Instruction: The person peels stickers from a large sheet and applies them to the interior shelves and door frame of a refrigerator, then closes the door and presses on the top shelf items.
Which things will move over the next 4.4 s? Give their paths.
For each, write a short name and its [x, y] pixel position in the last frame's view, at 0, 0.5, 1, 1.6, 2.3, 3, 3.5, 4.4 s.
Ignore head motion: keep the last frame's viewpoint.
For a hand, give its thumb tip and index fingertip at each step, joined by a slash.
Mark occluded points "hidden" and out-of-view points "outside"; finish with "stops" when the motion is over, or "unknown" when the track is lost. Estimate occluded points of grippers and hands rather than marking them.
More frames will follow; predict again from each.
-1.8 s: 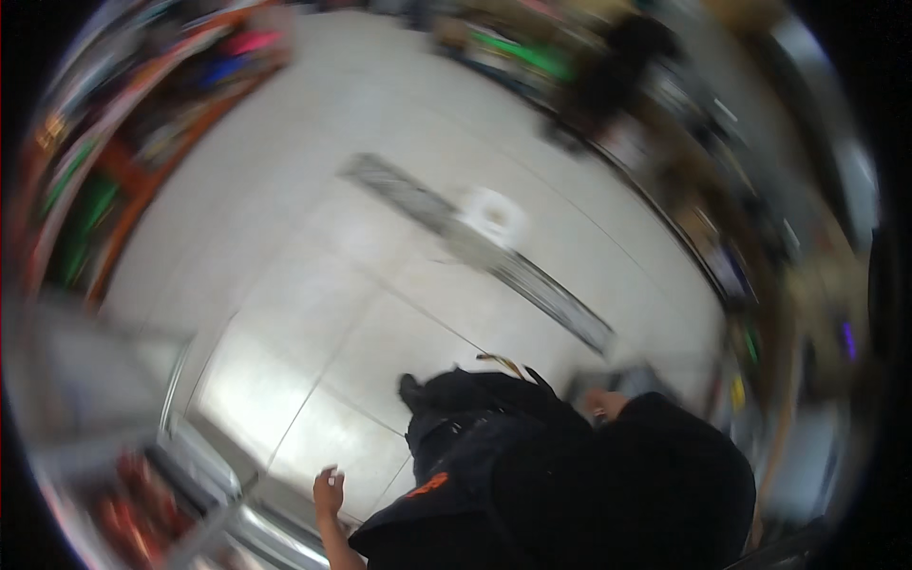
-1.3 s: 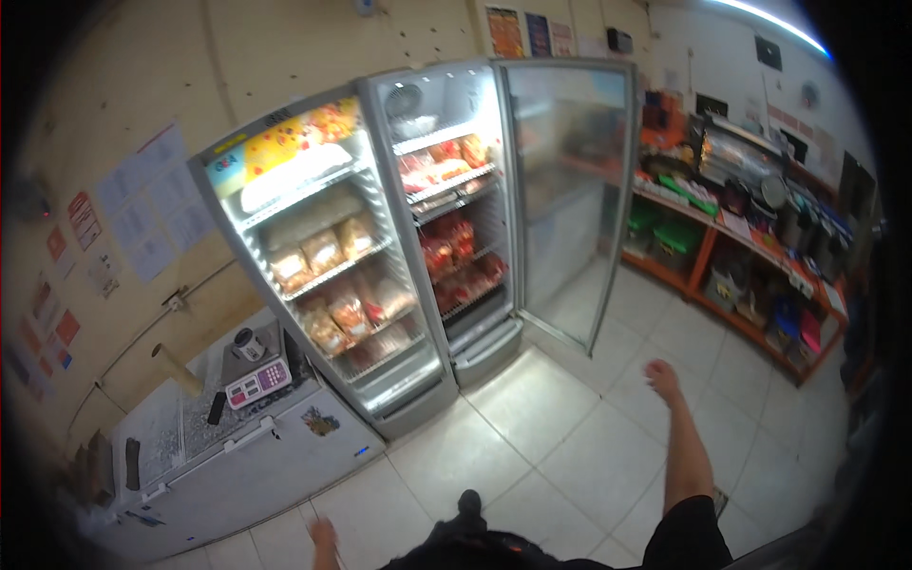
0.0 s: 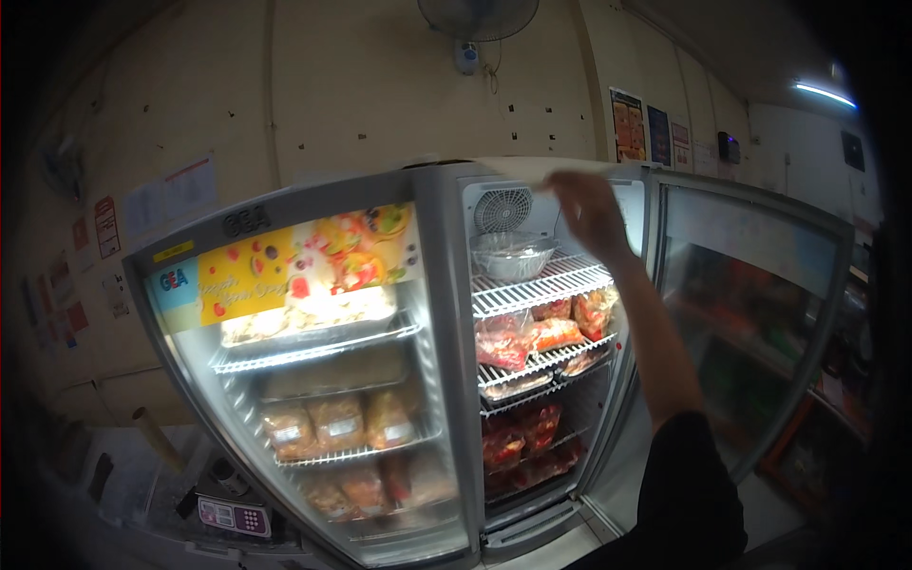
large multicolored sticker sheet: [516, 170] [568, 235] [602, 260] [654, 325] [677, 333] [630, 439] [536, 521] [531, 524]
left hand: [404, 557]/[399, 554] [505, 454]/[489, 422] [527, 217]/[498, 181] [491, 166]/[494, 158] [558, 255]/[551, 202] [571, 468]/[571, 466] [540, 502]/[539, 499] [531, 509]/[525, 496]
right hand: [563, 191]/[553, 186] [586, 317]/[583, 318] [620, 360]/[611, 360] [755, 246]/[756, 233] [753, 208]/[748, 192] [606, 465]/[603, 454] [549, 508]/[548, 501] [547, 511]/[544, 512]

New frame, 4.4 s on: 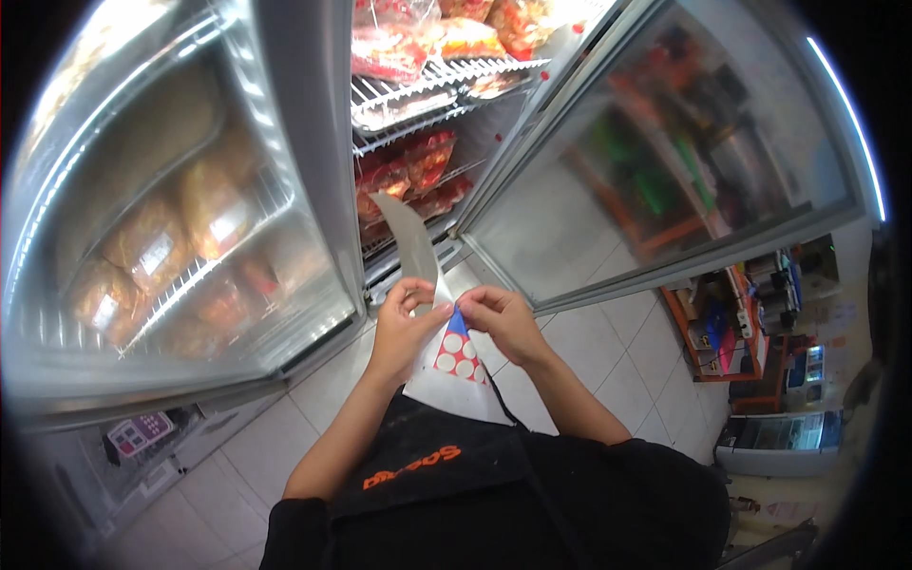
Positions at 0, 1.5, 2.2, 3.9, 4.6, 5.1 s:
large multicolored sticker sheet: [449, 328] [513, 240] [495, 262] [477, 257] stops
round blue sticker: hidden [532, 191] [562, 34] [575, 29] stops
left hand: [447, 308]/[431, 284] [501, 228]/[491, 221] [480, 235]/[471, 228] [467, 229]/[459, 224] stops
right hand: [466, 306]/[459, 305] [532, 199]/[525, 199] [572, 33]/[569, 32] [581, 19]/[587, 21] stops

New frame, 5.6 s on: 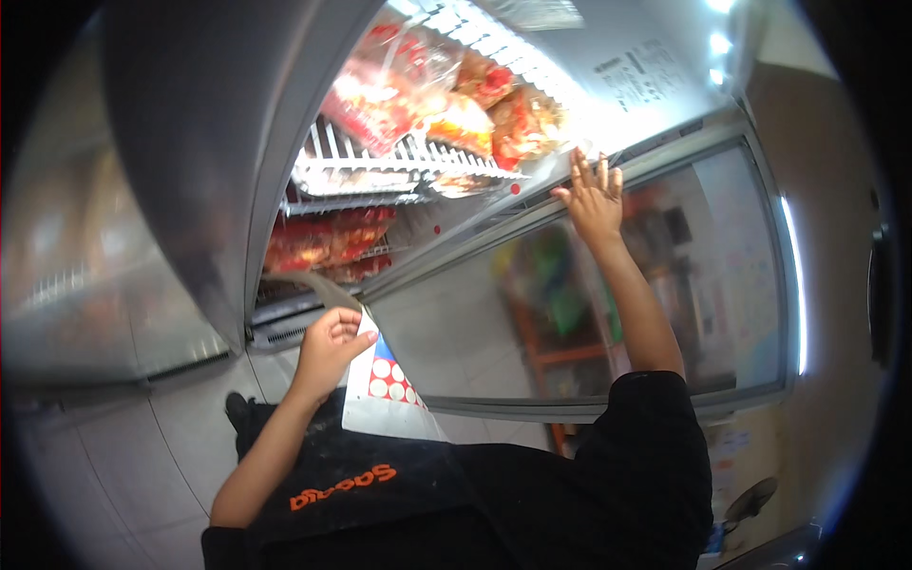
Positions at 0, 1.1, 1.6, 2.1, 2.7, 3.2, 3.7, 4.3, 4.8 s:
large multicolored sticker sheet: [376, 363] [445, 381] [465, 377] [454, 390] [428, 372] [405, 375] [379, 380] [357, 378] [359, 372]
round blue sticker: hidden hidden hidden hidden [497, 293] [518, 196] [532, 192] hidden hidden
left hand: [373, 336]/[366, 323] [439, 361]/[437, 354] [471, 372]/[460, 362] [454, 371]/[446, 362] [421, 360]/[416, 350] [405, 357]/[398, 350] [385, 364]/[377, 355] [365, 361]/[361, 353] [368, 356]/[364, 350]
right hand: [561, 188]/[578, 154] [459, 373]/[456, 357] [477, 388]/[470, 375] [462, 374]/[455, 372] [500, 298]/[494, 296] [524, 195]/[524, 194] [534, 191]/[540, 188] stops

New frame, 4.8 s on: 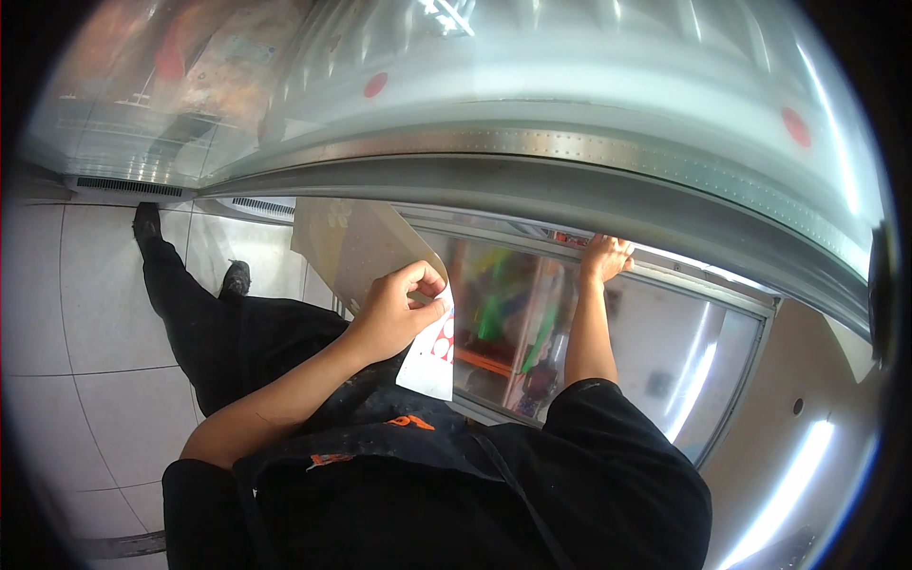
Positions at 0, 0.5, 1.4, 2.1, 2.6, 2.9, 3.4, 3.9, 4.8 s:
large multicolored sticker sheet: [420, 313] [421, 304] [425, 311] [445, 343] [452, 342] [435, 346] [429, 335] [443, 343] [384, 352]
left hand: [445, 302]/[439, 292] [446, 306]/[439, 296] [429, 296]/[432, 268] [451, 330]/[445, 310] [465, 343]/[458, 324] [447, 332]/[442, 323] [452, 326]/[446, 305] [464, 329]/[453, 308] [581, 206]/[573, 201]
right hand: [602, 231]/[609, 229] [608, 240]/[617, 237] [573, 252]/[593, 240] [449, 363]/[461, 334] [459, 354]/[457, 339] [447, 339]/[437, 335] [441, 322]/[433, 319] [472, 294]/[444, 289] [412, 313]/[391, 324]

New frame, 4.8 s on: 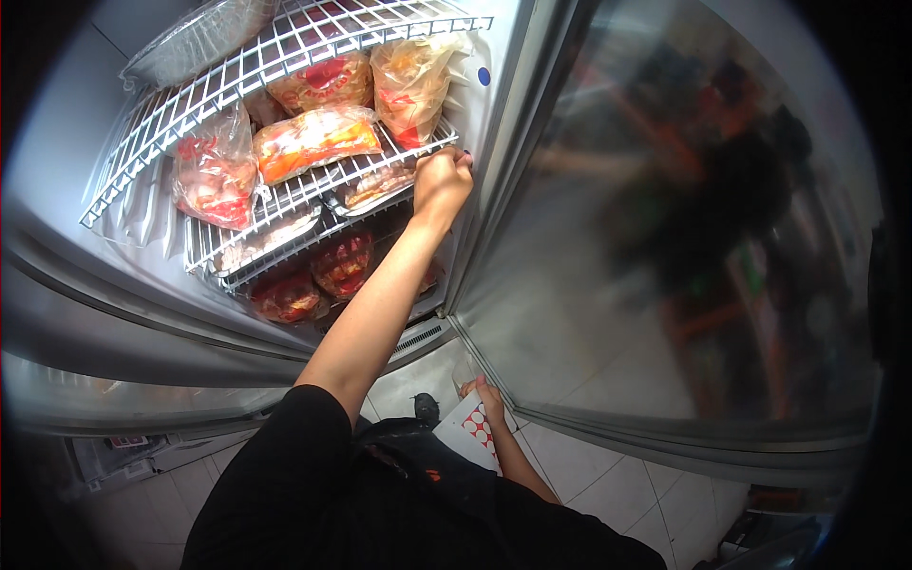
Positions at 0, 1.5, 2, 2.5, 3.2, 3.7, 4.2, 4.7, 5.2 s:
large multicolored sticker sheet: [470, 425] [488, 422] hidden hidden [461, 400] [396, 405] [366, 404] [397, 405] [382, 411]
left hand: [466, 156]/[462, 160] [472, 207]/[481, 159] [366, 449]/[352, 423] outside [436, 340]/[430, 336] [381, 403]/[385, 392] [376, 402]/[377, 395] [412, 402]/[410, 398] [397, 409]/[392, 402]
right hand: [482, 375]/[468, 396] [491, 369]/[481, 391] [519, 375]/[497, 391] [496, 370]/[476, 389] [445, 321]/[448, 328] [403, 379]/[401, 376] [387, 410]/[386, 399] [422, 415]/[422, 408] [407, 425]/[406, 417]

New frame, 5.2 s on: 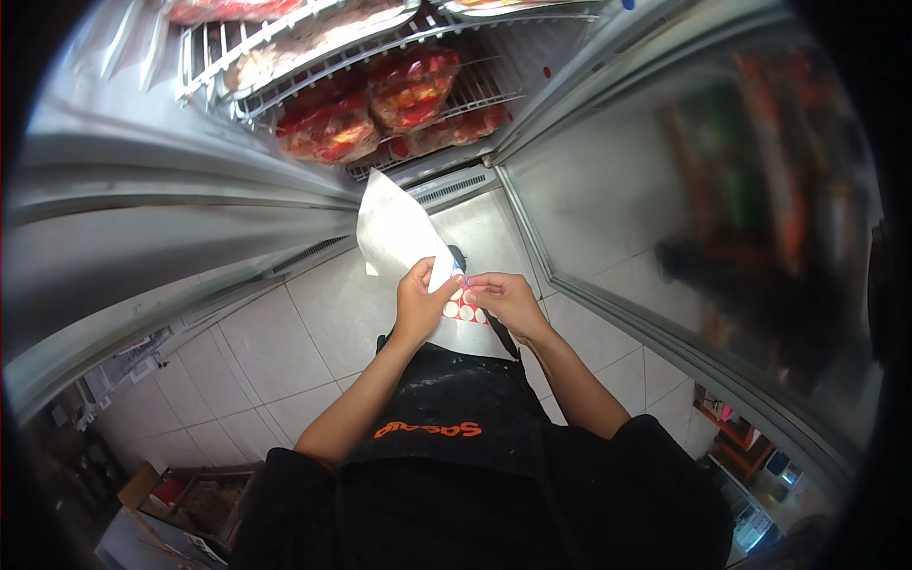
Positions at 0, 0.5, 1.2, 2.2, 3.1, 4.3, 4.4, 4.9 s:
large multicolored sticker sheet: [439, 278] [438, 295] [447, 241] [471, 227] stops
round blue sticker: hidden [457, 298] [537, 180] [558, 66] [566, 63] [553, 68] stops
left hand: [462, 277]/[454, 266] [446, 297]/[433, 272] [427, 273]/[432, 267] [454, 255]/[459, 250] stops
right hand: [469, 296]/[465, 286] [465, 299]/[462, 300] [541, 180]/[543, 174] [563, 61]/[562, 62] [570, 56]/[573, 58] [553, 99]/[550, 78] [551, 97]/[553, 73] [551, 98]/[555, 72]

